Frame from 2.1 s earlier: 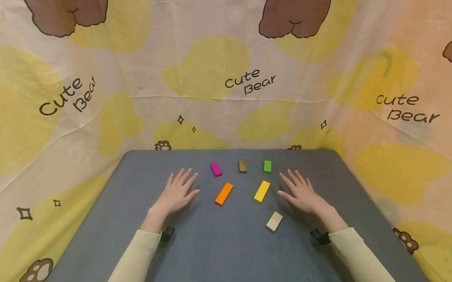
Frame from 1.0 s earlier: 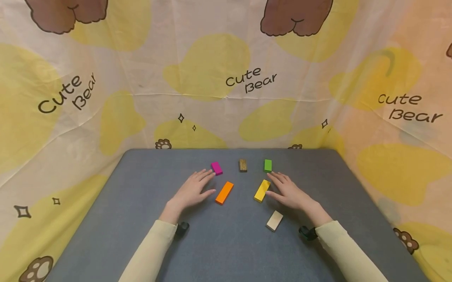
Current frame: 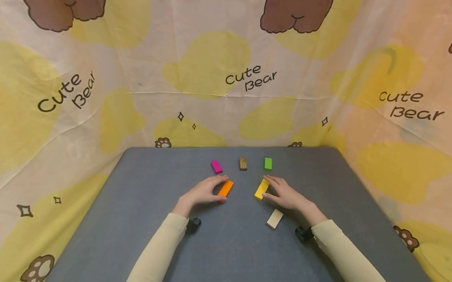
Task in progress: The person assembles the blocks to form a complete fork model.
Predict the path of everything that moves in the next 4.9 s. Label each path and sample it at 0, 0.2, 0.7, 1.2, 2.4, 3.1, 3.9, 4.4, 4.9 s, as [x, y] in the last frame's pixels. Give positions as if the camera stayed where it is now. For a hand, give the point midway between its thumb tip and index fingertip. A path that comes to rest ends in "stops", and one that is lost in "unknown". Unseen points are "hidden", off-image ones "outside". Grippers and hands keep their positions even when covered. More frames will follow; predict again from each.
orange rectangular block: [225, 190] [225, 190] [225, 190] [225, 190] [226, 191] [229, 192] [235, 194] [237, 196] [241, 200]
left hand: [224, 189] [224, 190] [225, 191] [224, 193] [227, 192] [229, 193] [235, 195] [239, 197] [242, 201]

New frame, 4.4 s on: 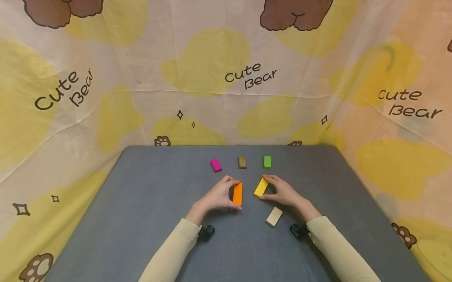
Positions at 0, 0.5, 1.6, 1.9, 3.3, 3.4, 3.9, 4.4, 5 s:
orange rectangular block: [237, 194] [241, 198] [243, 204] [244, 206] [246, 209] stops
left hand: [239, 196] [242, 199] [245, 206] [246, 207] [241, 207] [240, 207] [243, 214] [245, 218] [245, 218]

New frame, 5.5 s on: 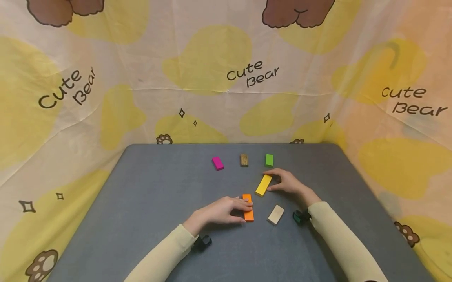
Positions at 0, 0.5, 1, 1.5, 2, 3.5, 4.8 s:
yellow rectangular block: [263, 185] [263, 185] [262, 184] [261, 184] [261, 184] [263, 183] [254, 183]

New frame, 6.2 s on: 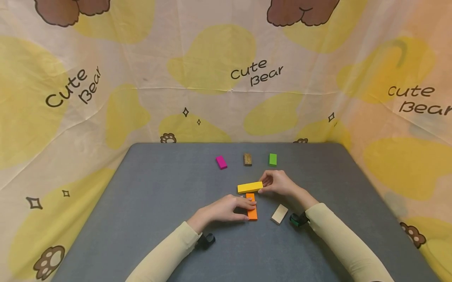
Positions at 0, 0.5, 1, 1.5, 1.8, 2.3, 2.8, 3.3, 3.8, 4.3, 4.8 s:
right hand: [257, 188] [257, 190] [257, 191] [257, 192] [257, 193] [257, 193] [257, 192] [264, 192] [270, 204] [273, 208] [276, 212]

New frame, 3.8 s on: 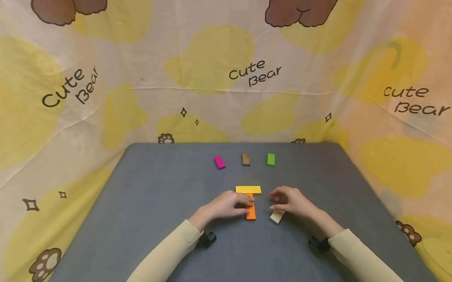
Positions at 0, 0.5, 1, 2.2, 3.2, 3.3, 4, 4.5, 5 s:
pale beige wooden block: [278, 215] [278, 215] [278, 215] [276, 213] [274, 212] [274, 212] [270, 211] [262, 218] [256, 225]
right hand: [268, 203] [272, 207] [275, 212] [271, 215] [270, 214] [270, 214] [267, 212] [260, 219] [253, 225]

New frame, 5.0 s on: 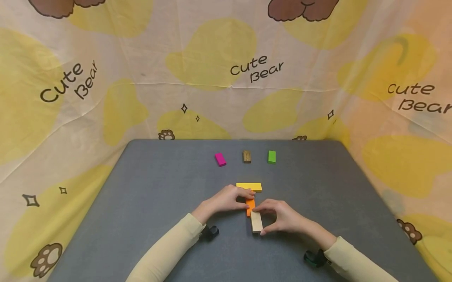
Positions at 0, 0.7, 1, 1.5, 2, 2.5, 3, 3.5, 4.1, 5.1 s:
right hand: [254, 223] [251, 226] [251, 227] [251, 229] [252, 230] [252, 230] [251, 230] [250, 231] stops

